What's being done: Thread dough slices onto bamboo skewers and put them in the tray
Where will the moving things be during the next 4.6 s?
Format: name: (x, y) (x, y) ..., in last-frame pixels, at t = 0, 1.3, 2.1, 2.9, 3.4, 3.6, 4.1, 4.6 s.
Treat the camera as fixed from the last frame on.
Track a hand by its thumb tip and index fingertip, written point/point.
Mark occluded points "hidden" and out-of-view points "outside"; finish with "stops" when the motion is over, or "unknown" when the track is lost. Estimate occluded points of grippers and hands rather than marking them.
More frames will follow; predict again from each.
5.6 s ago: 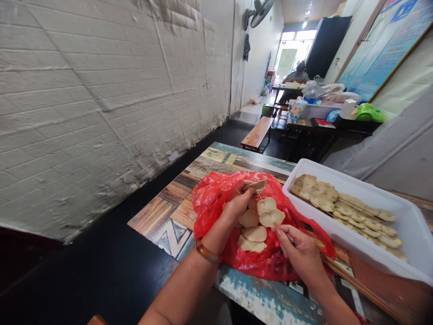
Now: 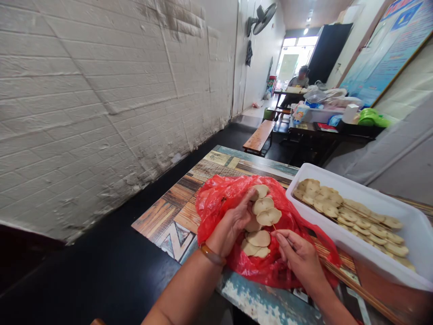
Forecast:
bamboo skewer with dough slices: (267, 211) (273, 206) (271, 199) (274, 199) (273, 204) (269, 206) (271, 206) (274, 206)
pale dough slice: (260, 191) (265, 190) (262, 183) (267, 181) (263, 182) stops

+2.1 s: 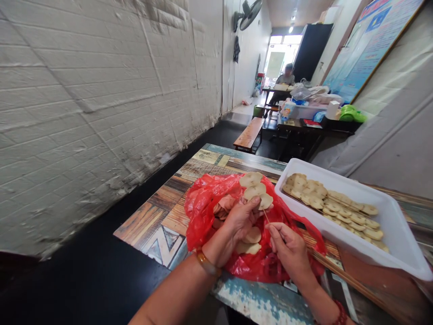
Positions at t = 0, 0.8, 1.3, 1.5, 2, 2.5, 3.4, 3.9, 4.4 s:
bamboo skewer with dough slices: (260, 197) (263, 197) (262, 202) (258, 204) (260, 203) (263, 204) (256, 208) stops
pale dough slice: (251, 181) (255, 179) (252, 179) (248, 183) (249, 182) (250, 180) (248, 188) (250, 190) (251, 193)
left hand: (261, 199)/(261, 196) (271, 206)/(271, 205) (256, 192)/(259, 192) (252, 189)/(256, 189) (258, 193)/(257, 192) (263, 199)/(263, 192) (249, 187)/(252, 192) unknown

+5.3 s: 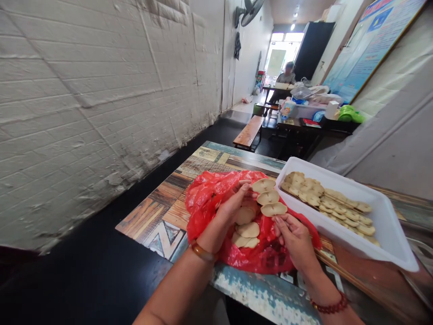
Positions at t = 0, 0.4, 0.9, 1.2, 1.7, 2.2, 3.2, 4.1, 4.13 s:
bamboo skewer with dough slices: (269, 200) (271, 200) (273, 203) (272, 204) (278, 200) (270, 200) (259, 206) stops
pale dough slice: (264, 185) (265, 186) (267, 189) (265, 189) (273, 185) (264, 187) hidden hidden hidden
pale dough slice: (248, 229) (248, 229) (254, 232) (253, 232) (247, 205) (250, 177) (241, 178) stops
left hand: (250, 184)/(251, 184) (245, 197)/(247, 195) (251, 236)/(251, 229) (255, 237)/(252, 243) (247, 202)/(247, 206) (256, 181)/(252, 175) (243, 179)/(242, 179) stops
right hand: (275, 218)/(273, 222) (278, 219)/(275, 222) (281, 223)/(276, 227) (281, 225)/(277, 231) (286, 222)/(279, 225) (278, 221)/(275, 228) (269, 227)/(270, 240) stops

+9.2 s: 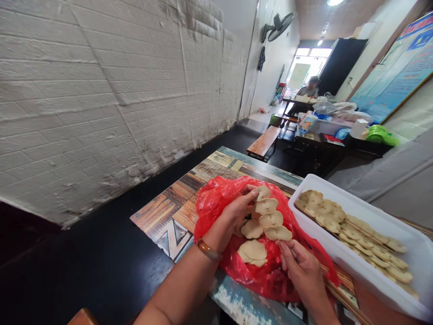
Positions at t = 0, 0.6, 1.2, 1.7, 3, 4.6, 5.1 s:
bamboo skewer with dough slices: (271, 218) (270, 219) (269, 220) (269, 219) (265, 210) stops
right hand: (280, 245)/(281, 261) (280, 246)/(282, 264) (279, 246)/(282, 264) (280, 244)/(281, 261) (276, 244)/(271, 243) (273, 247)/(269, 251) (273, 246)/(269, 252)

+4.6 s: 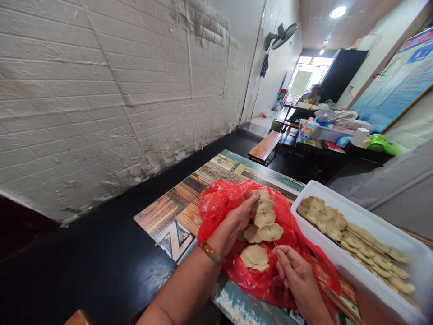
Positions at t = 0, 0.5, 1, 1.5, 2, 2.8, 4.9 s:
bamboo skewer with dough slices: (265, 218) (267, 218) (269, 216) (278, 210) (290, 208) (335, 196) (358, 227)
pale dough slice: hidden hidden (264, 195) (271, 189) (280, 187) (329, 170) hidden
right hand: (276, 252)/(272, 256) (277, 251)/(271, 257) (277, 249)/(274, 257) (288, 245)/(283, 253) (289, 241)/(284, 247) (348, 240)/(338, 237) unknown

